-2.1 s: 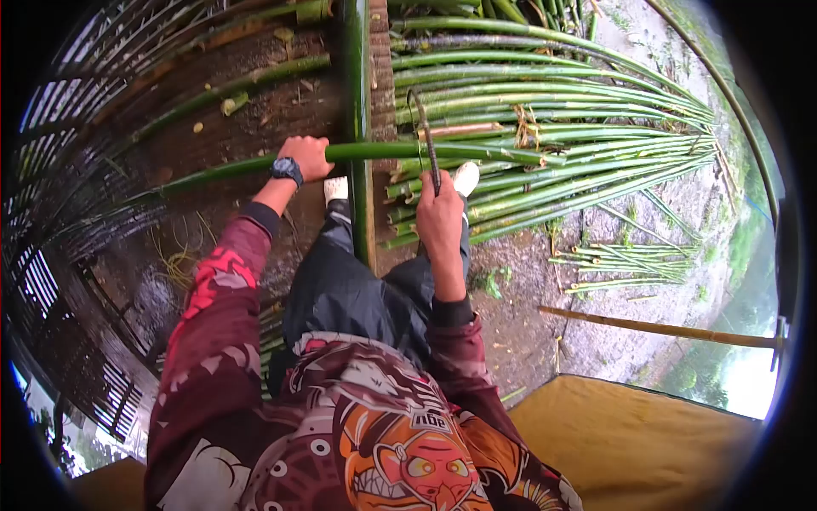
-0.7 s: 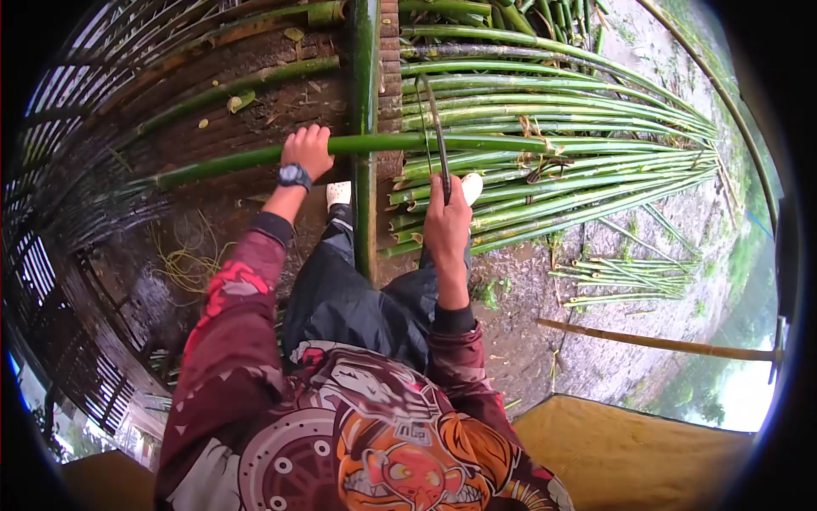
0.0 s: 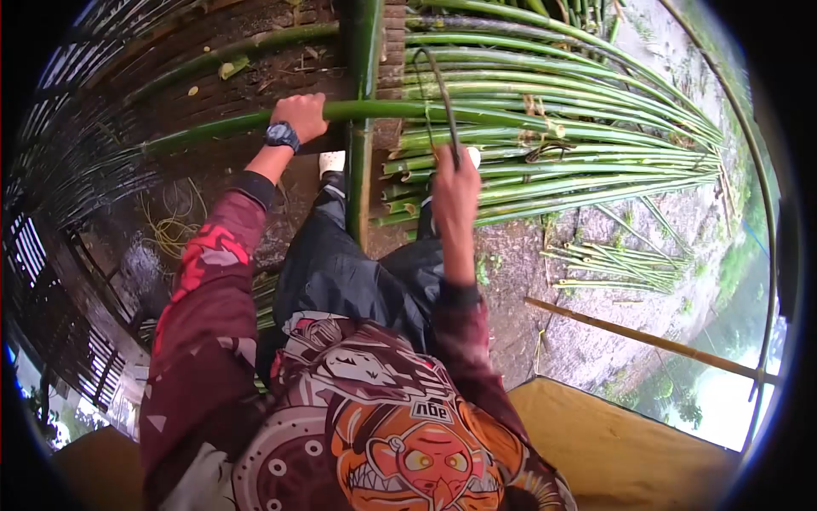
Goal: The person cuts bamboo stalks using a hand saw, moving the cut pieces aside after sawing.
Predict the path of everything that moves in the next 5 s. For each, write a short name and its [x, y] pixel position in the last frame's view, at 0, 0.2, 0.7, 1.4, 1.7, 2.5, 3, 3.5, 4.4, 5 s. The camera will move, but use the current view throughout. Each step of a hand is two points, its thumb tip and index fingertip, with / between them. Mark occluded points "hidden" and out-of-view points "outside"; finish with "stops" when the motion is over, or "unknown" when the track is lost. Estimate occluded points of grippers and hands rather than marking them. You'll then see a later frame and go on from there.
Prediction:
bow saw: [442, 112] [443, 127] [445, 186] [379, 163] [326, 230] [147, 411] [214, 213] [473, 208] [520, 188] [529, 180]
dark green bamboo pole: [253, 120] [251, 119] [230, 131] [151, 216] [117, 258] [184, 407] [206, 417] hidden hidden hidden
long slender green bamboo pole: [498, 119] [505, 122] hidden hidden hidden hidden hidden hidden [508, 83] [524, 81]
left hand: [325, 116]/[317, 107] [324, 115]/[316, 104] [325, 123]/[306, 96] [207, 187]/[215, 193] [208, 223]/[216, 230] [184, 375]/[188, 370] [223, 387]/[227, 385] [230, 247]/[229, 241] [436, 98]/[427, 76] [431, 95]/[426, 77]
right hand: [445, 149]/[444, 153] [447, 166]/[443, 169] [441, 235]/[445, 221] [378, 257]/[390, 216] [352, 268]/[346, 235] [167, 422]/[158, 406] [267, 240]/[270, 213] [449, 243]/[450, 228] [516, 200]/[512, 195] [521, 199]/[518, 193]

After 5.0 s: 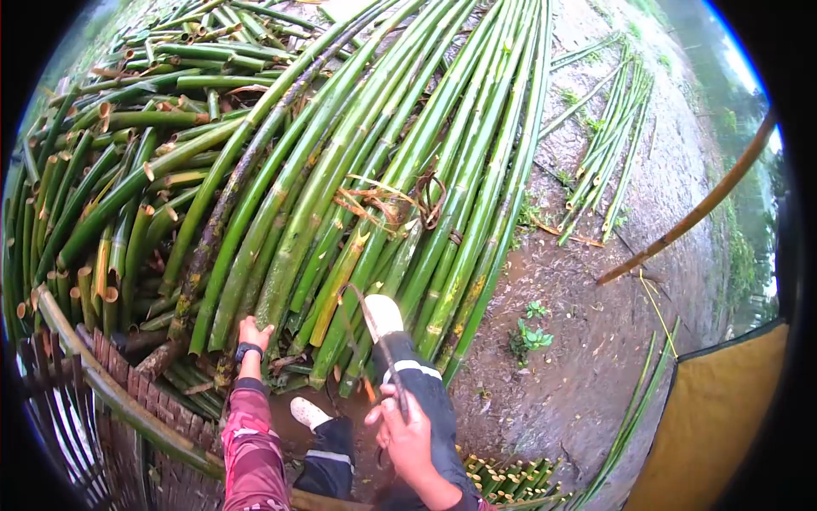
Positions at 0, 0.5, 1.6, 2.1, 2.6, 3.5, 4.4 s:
bow saw: [377, 358] [417, 389] outside outside outside hidden hidden
long slender green bamboo pole: [313, 192] [331, 271] [249, 431] [255, 441] outside outside outside
left hand: [271, 329]/[251, 322] [283, 463]/[275, 466] [222, 506]/[195, 488] outside/[237, 510] outside unknown
right hand: [388, 402]/[384, 390] [408, 425]/[406, 413] outside outside outside outside outside

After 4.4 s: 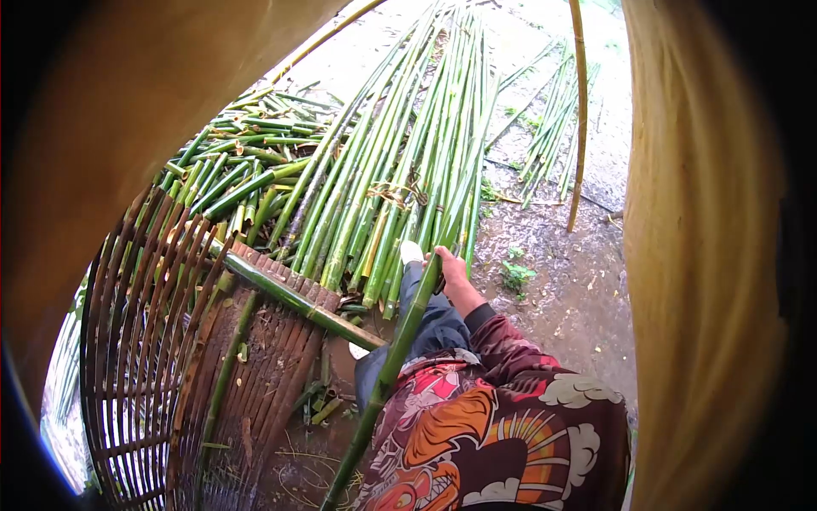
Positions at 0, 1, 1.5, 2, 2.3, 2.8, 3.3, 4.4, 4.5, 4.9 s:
bow saw: hidden hidden [454, 243] [414, 238] [418, 228] [425, 234] [420, 229] [390, 258] [382, 264] [358, 266]
thick yellow-green bamboo pole: hidden hidden [362, 195] [350, 213] [353, 211] [375, 177] [268, 345] [225, 444] [222, 444] [218, 425]
long tapering green bamboo pole: hidden hidden [405, 93] [378, 144] [380, 146] [407, 82] [334, 145] [285, 224] [286, 220] [296, 223]
left hand: [305, 443]/[285, 440] [540, 320]/[541, 280] [429, 254]/[422, 248] [349, 265]/[333, 259] [343, 266]/[331, 258] [365, 248]/[350, 241] [224, 501]/[204, 499] [231, 418]/[201, 408] [231, 414]/[220, 405] [229, 389]/[226, 382]
right hand: [438, 246]/[434, 251] [499, 290]/[494, 293] [449, 249]/[448, 255] [414, 238]/[413, 244] [420, 231]/[419, 237] [421, 236]/[418, 245] [422, 227]/[423, 236] [397, 254]/[406, 262] [390, 262]/[399, 269] [372, 271]/[382, 274]

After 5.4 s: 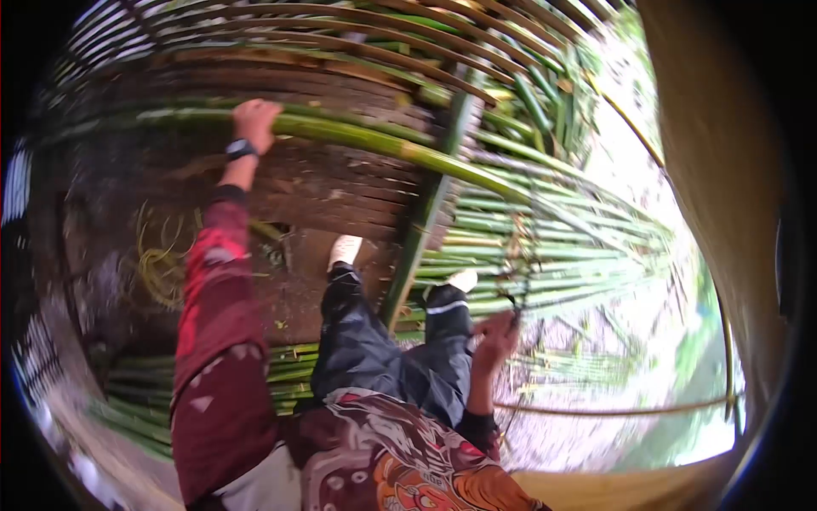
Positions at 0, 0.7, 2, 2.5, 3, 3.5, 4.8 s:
bow saw: [517, 284] [459, 193] [524, 256] [521, 218] [522, 266] [523, 213] [529, 214]
thick yellow-green bamboo pole: [262, 121] [312, 125] [375, 189] [373, 185] [375, 183] [390, 180] [393, 170]
long tapering green bamboo pole: [581, 224] [570, 214] [583, 269] [583, 263] [584, 256] [584, 256] [591, 239]
left hand: [265, 123]/[278, 109] [262, 124]/[279, 107] [343, 184]/[350, 171] [345, 183]/[353, 168] [338, 189]/[343, 172] [382, 181]/[394, 170] [383, 185]/[385, 166]
right hand: [506, 314]/[498, 314] [451, 250]/[446, 253] [515, 292]/[514, 293] [511, 246]/[509, 245] [524, 315]/[518, 304] [515, 240]/[509, 247] [528, 253]/[522, 254]

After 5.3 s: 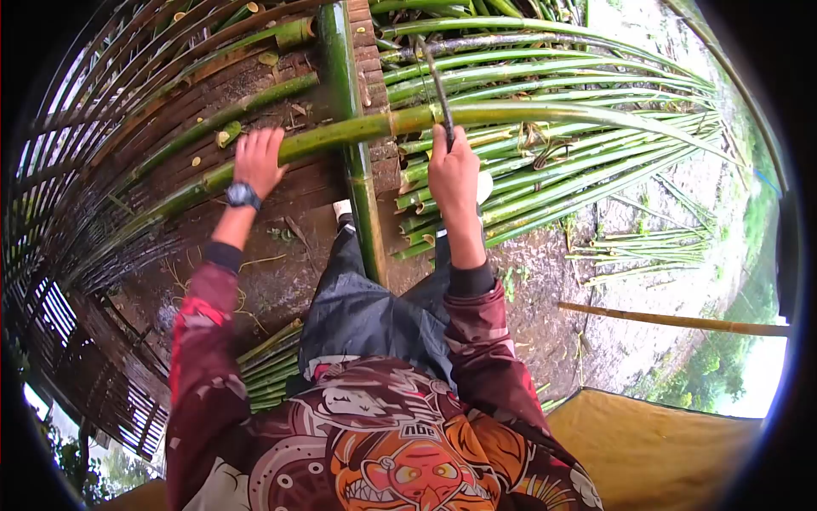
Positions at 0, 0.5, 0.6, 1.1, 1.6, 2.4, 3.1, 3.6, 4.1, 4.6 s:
bow saw: [438, 92] [426, 91] [432, 105] [462, 183] [424, 92] [427, 92] [431, 134] [421, 111] [457, 184] [423, 113]
thick yellow-green bamboo pole: [262, 156] [263, 166] [265, 166] [270, 166] [261, 167] [261, 161] [257, 175] [257, 171] stops
long tapering green bamboo pole: [587, 115] [575, 120] [579, 120] [581, 119] [575, 117] [565, 109] [573, 120] [566, 121] stops
left hand: [279, 155]/[283, 127] [286, 173]/[279, 157] [287, 171]/[280, 154] [289, 172]/[280, 153] [288, 175]/[282, 149] [283, 168]/[278, 155] [280, 177]/[271, 162] [282, 174]/[275, 154] stops
right hand: [438, 127]/[443, 142] [432, 150]/[431, 159] [444, 160]/[443, 166] [481, 267]/[482, 274] [430, 136]/[435, 149] [434, 131]/[439, 133] [444, 199]/[444, 192] [432, 160]/[434, 172] [475, 250]/[466, 250] [432, 175]/[432, 186]

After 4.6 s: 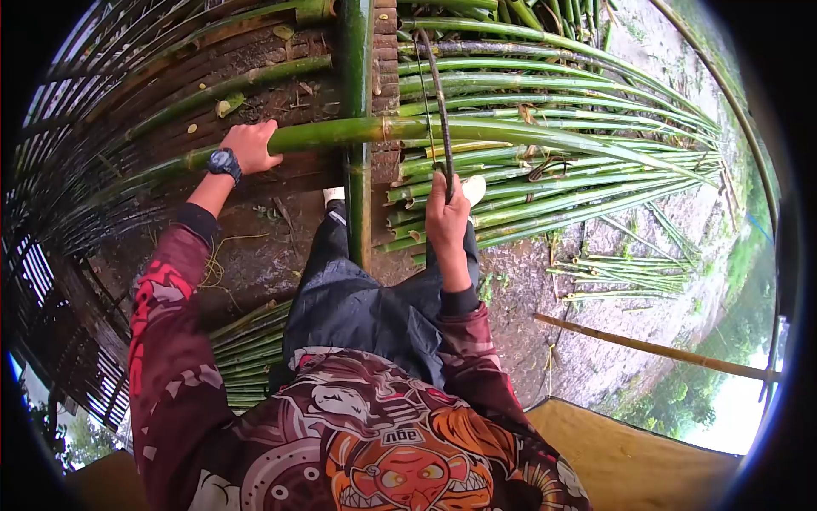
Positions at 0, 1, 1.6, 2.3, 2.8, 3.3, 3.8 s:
bow saw: [437, 112] [466, 208] [388, 183] [450, 212] [170, 409] [175, 384] [368, 261]
thick yellow-green bamboo pole: [255, 143] [242, 144] [184, 211] [152, 321] [184, 423] [226, 426] hidden
long tapering green bamboo pole: [574, 141] [573, 121] hidden hidden hidden hidden hidden
left hand: [277, 157]/[272, 128] [277, 151]/[269, 129] [238, 185]/[245, 187] [237, 294]/[239, 289] [182, 406]/[185, 401] [256, 408]/[266, 410] [257, 273]/[250, 256]
right hand: [436, 176]/[434, 187] [469, 264]/[466, 264] [393, 258]/[402, 245] [475, 270]/[477, 249] [195, 423]/[201, 414] [204, 402]/[213, 391] [406, 302]/[401, 277]

